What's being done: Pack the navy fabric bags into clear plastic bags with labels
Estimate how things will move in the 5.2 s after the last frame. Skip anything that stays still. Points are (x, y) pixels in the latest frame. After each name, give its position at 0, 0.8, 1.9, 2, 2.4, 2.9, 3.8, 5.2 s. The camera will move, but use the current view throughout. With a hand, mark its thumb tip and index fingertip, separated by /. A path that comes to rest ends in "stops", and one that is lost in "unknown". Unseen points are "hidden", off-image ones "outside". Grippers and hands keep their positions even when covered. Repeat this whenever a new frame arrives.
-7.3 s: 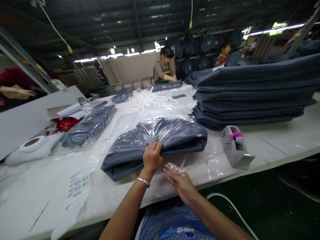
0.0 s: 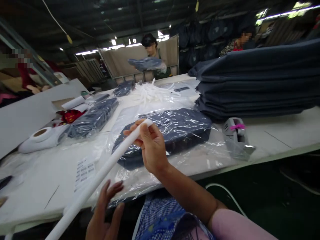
navy fabric bag: (165, 135) (165, 135) (165, 135) (165, 135) (165, 135) (165, 135) (160, 137) (156, 128)
clear plastic bag: (162, 147) (162, 147) (158, 148) (157, 148) (157, 148) (160, 146) (159, 146) (157, 141)
white foam strip: (98, 179) (211, 140) (239, 207) (242, 214) (248, 210) (225, 185) hidden hidden
right hand: (143, 124)/(139, 124) (242, 186)/(237, 168) unknown

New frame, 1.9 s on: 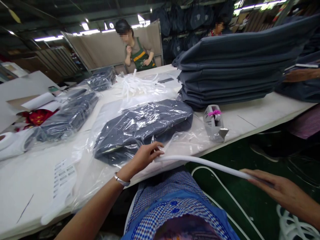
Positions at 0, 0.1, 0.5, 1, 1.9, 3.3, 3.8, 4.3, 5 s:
navy fabric bag: (143, 129) (143, 129) (143, 129) (143, 129) (141, 128) (137, 121) (136, 125) stops
clear plastic bag: (141, 140) (141, 140) (141, 140) (142, 137) (141, 138) (140, 133) (137, 137) stops
white foam strip: (215, 181) (217, 186) (223, 182) (204, 164) hidden hidden hidden hidden hidden
left hand: (161, 151)/(163, 149) (160, 151)/(163, 153) (166, 163)/(164, 146) (153, 140)/(155, 139) (150, 142)/(152, 143) (122, 150)/(117, 139) (122, 152)/(129, 142) (123, 156)/(132, 145) (123, 160)/(131, 146)

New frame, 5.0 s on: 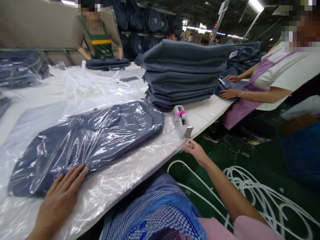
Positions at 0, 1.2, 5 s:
left hand: (77, 193)/(89, 169) (80, 192)/(86, 170) (75, 203)/(67, 180)
right hand: (185, 145)/(184, 141) (181, 142)/(178, 141) (189, 146)/(190, 140)

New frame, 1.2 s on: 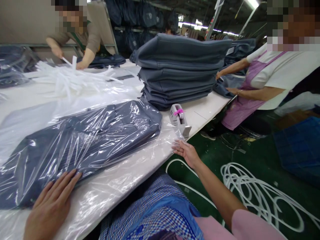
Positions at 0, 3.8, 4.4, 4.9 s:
clear plastic bag: (87, 161) (92, 167) (94, 167) (95, 166)
left hand: (73, 199)/(78, 176) (65, 214)/(54, 191) (121, 170)/(120, 154) (121, 169)/(119, 154)
right hand: (179, 141)/(176, 141) (187, 145)/(188, 139) (184, 155)/(179, 150) (171, 156)/(171, 155)

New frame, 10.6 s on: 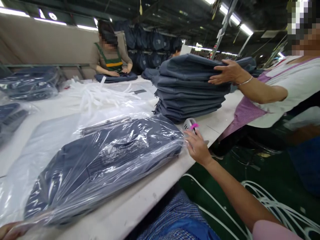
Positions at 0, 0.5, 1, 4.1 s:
clear plastic bag: (110, 167) (111, 167) (121, 161) (116, 160)
right hand: (189, 141)/(184, 141) (183, 133)/(181, 134) (177, 133)/(181, 140) (203, 158)/(195, 158)

